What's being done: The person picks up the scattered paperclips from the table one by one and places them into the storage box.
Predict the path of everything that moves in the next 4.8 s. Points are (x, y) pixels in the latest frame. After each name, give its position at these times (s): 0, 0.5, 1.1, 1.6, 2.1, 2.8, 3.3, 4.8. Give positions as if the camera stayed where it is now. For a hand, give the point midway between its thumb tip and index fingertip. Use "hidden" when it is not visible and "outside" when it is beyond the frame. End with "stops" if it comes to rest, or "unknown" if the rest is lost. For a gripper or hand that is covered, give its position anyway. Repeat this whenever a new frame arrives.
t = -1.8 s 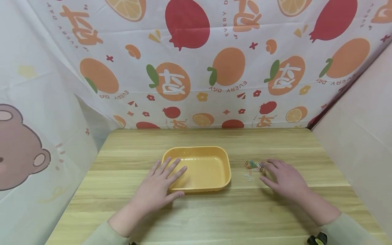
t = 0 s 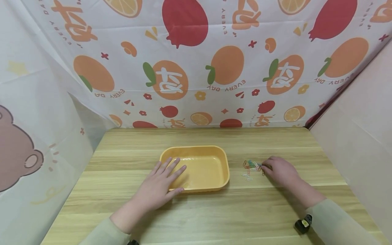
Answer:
dark blue paperclip: (260, 165) (259, 166) (260, 166) (261, 166) (260, 165) (262, 164) (261, 162) (219, 150)
right hand: (253, 168) (252, 167) (252, 167) (252, 166) (252, 166) (254, 164) (251, 161) (209, 152)

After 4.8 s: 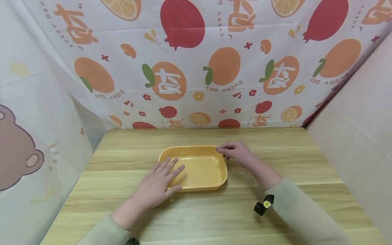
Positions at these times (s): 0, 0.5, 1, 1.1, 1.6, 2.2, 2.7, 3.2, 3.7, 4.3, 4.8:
dark blue paperclip: (217, 149) (207, 153) (195, 161) (194, 164) (194, 172) stops
right hand: (207, 151) (197, 154) (186, 163) (184, 166) (184, 175) (184, 172) (183, 162) (192, 153) (209, 151) (236, 162) (245, 167)

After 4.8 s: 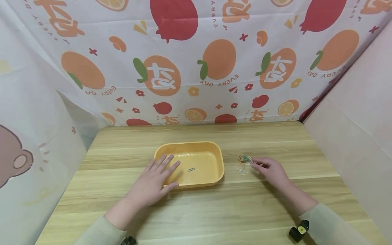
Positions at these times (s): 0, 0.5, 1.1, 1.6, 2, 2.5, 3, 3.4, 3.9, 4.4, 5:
white paperclip: (243, 173) (243, 173) (243, 173) (243, 173) (243, 173) (243, 172) (243, 171) (244, 168) (242, 161) (235, 155) (212, 149)
right hand: (241, 163) (235, 170) (234, 175) (234, 175) (234, 176) (234, 175) (235, 174) (237, 169) (234, 162) (225, 156) (202, 151)

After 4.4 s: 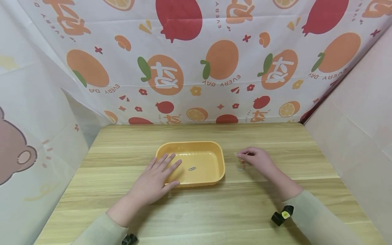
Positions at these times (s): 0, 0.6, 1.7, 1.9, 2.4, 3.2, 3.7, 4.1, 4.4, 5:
white paperclip: (236, 154) (214, 148) (194, 166) (194, 167) stops
right hand: (227, 156) (204, 150) (183, 167) (184, 169) (184, 169) (185, 154) (204, 151) (223, 156) (235, 160) (236, 164)

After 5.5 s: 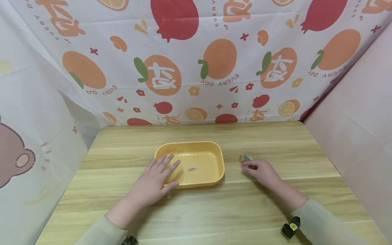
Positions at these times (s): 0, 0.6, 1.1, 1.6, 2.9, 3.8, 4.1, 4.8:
white paperclip: (241, 170) (241, 170) (240, 169) (240, 169) (241, 164) (227, 153) (218, 151) (197, 151)
right hand: (232, 169) (229, 170) (230, 171) (230, 172) (231, 167) (217, 154) (208, 153) (187, 154)

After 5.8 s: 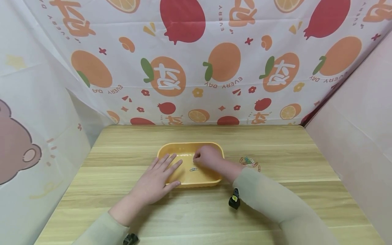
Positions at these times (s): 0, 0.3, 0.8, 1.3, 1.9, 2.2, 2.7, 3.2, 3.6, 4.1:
right hand: (184, 162) (183, 165) (182, 163) (181, 159) (189, 150) (200, 148) (222, 154) (244, 158) (249, 159) (249, 162)

